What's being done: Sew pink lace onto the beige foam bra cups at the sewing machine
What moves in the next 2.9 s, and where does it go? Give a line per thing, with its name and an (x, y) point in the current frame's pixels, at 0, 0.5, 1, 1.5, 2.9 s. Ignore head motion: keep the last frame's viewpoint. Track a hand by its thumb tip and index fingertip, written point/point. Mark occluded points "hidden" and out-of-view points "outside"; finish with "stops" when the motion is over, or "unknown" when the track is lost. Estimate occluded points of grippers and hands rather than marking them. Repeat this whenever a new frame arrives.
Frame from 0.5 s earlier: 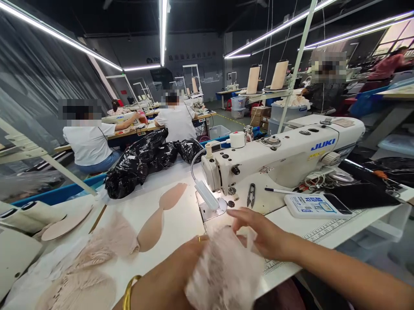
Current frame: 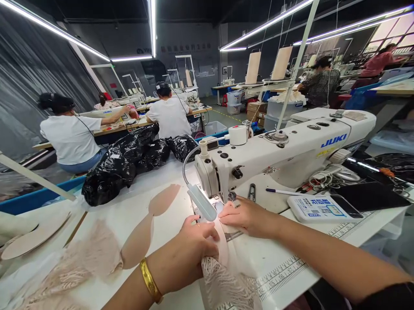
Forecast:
beige foam bra cup with pink lace: (221, 258) (221, 253) (220, 242) (219, 236) (222, 224)
left hand: (215, 267)/(211, 273) (212, 259)/(210, 265) (204, 248)/(204, 256) (194, 236)/(201, 245) unknown
right hand: (232, 218)/(225, 227) (231, 216)/(222, 223) (232, 215)/(222, 225) (231, 235)/(226, 246) (236, 210)/(231, 215)

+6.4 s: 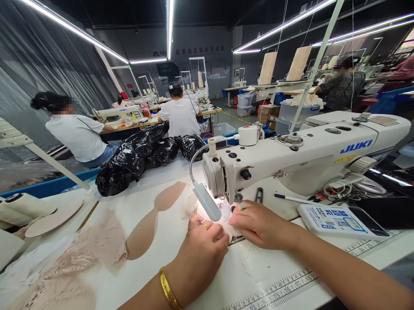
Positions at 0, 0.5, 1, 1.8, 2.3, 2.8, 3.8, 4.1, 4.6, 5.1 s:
beige foam bra cup with pink lace: (219, 219) (220, 220) (206, 211) (184, 221) stops
pink lace piece: (102, 242) (102, 242) (102, 242) outside outside outside (198, 287) (199, 289) outside (196, 230)
beige foam bra cup: (169, 196) (169, 196) (169, 196) (169, 196) (169, 196) (169, 196) (172, 194) (169, 217) (198, 275) (200, 235)
left hand: (217, 239)/(225, 244) (214, 230)/(217, 239) (208, 215)/(210, 223) (100, 263)/(119, 258) outside/(179, 298) (173, 284)/(159, 290) (167, 203)/(167, 210) (161, 216)/(164, 223) outside/(211, 267) (194, 255)/(199, 263)
right hand: (243, 222)/(235, 228) (240, 223)/(236, 231) (236, 221)/(228, 224) (229, 245)/(223, 252) outside/(204, 305) (206, 306)/(215, 278) (210, 230)/(213, 225) (223, 227)/(219, 226) (217, 299)/(198, 281) (212, 238)/(213, 244)

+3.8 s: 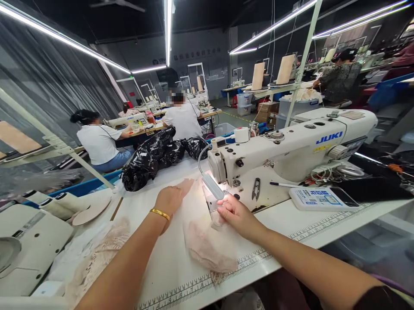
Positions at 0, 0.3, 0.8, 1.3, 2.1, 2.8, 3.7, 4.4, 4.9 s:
pink lace piece: (210, 245) (212, 245) (217, 266) (206, 210) (208, 206) (210, 205) (216, 207) (206, 195) (192, 230)
beige foam bra cup: (184, 188) (184, 204) (210, 237) (209, 216) (213, 212) (215, 211) (220, 211) (210, 200) (203, 232)
left hand: (181, 194)/(181, 200) (179, 199)/(181, 206) (216, 252)/(219, 230) (206, 227)/(210, 232) (215, 210)/(219, 212) (220, 208)/(223, 210) (218, 203)/(224, 204) (212, 198)/(216, 205) (204, 246)/(214, 243)
right hand: (217, 208)/(219, 207) (226, 204)/(224, 206) (224, 243)/(210, 231) (219, 216)/(220, 221) (232, 206)/(226, 211) (235, 207)/(232, 212) (238, 205)/(237, 211) (234, 205)/(234, 211) (208, 235)/(208, 223)

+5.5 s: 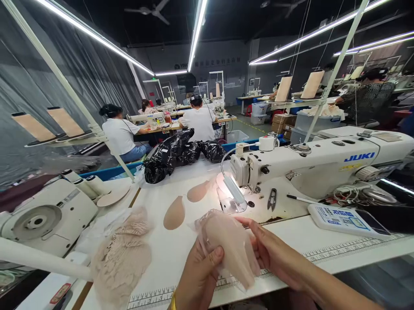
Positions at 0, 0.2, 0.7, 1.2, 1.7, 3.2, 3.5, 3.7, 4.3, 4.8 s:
pink lace piece: (226, 245) (226, 236) (232, 232) (257, 255) (254, 241) (245, 228) (244, 222) (243, 218) (238, 211) (237, 208)
beige foam bra cup: (228, 243) (231, 235) (237, 234) (248, 237) (245, 226) (241, 219) (240, 217) (239, 213) (237, 211) (236, 209)
left hand: (224, 247)/(220, 218) (226, 236)/(226, 218) (228, 218)/(231, 215) unknown
right hand: (246, 219)/(232, 217) (242, 241)/(243, 211) (245, 239)/(245, 211) (248, 220)/(243, 224) (252, 208)/(247, 217) (258, 209)/(259, 218) (258, 205)/(254, 211) (257, 203)/(253, 209) (248, 213)/(242, 207) (245, 215)/(246, 216)

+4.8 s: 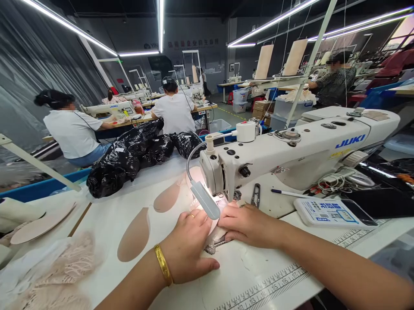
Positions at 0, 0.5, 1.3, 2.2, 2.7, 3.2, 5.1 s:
pink lace piece: (217, 220) (218, 222) (223, 225) (219, 223) (220, 222) (220, 223) (188, 192)
beige foam bra cup: (215, 221) (217, 223) (216, 227) (217, 225) (218, 224) (218, 225) (187, 194)
left hand: (214, 263)/(216, 232) (213, 218)/(205, 240) (200, 233)/(214, 236) unknown
right hand: (226, 228)/(228, 229) (228, 220)/(224, 218) (231, 218)/(231, 228) (228, 218)/(231, 217) (232, 207)/(234, 212) (233, 207)/(236, 213) (230, 214)/(227, 217)

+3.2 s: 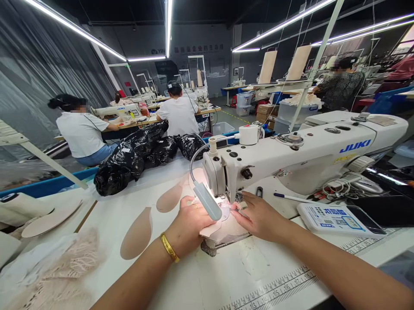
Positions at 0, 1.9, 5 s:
pink lace piece: (221, 225) (191, 193) hidden
beige foam bra cup: (220, 226) (190, 194) hidden
bunch of pink lace pieces: (66, 273) (66, 273) outside
left hand: (203, 226)/(211, 230) (188, 194)/(200, 191) (93, 254)/(98, 252)
right hand: (235, 210)/(238, 216) (232, 217)/(228, 219) unknown

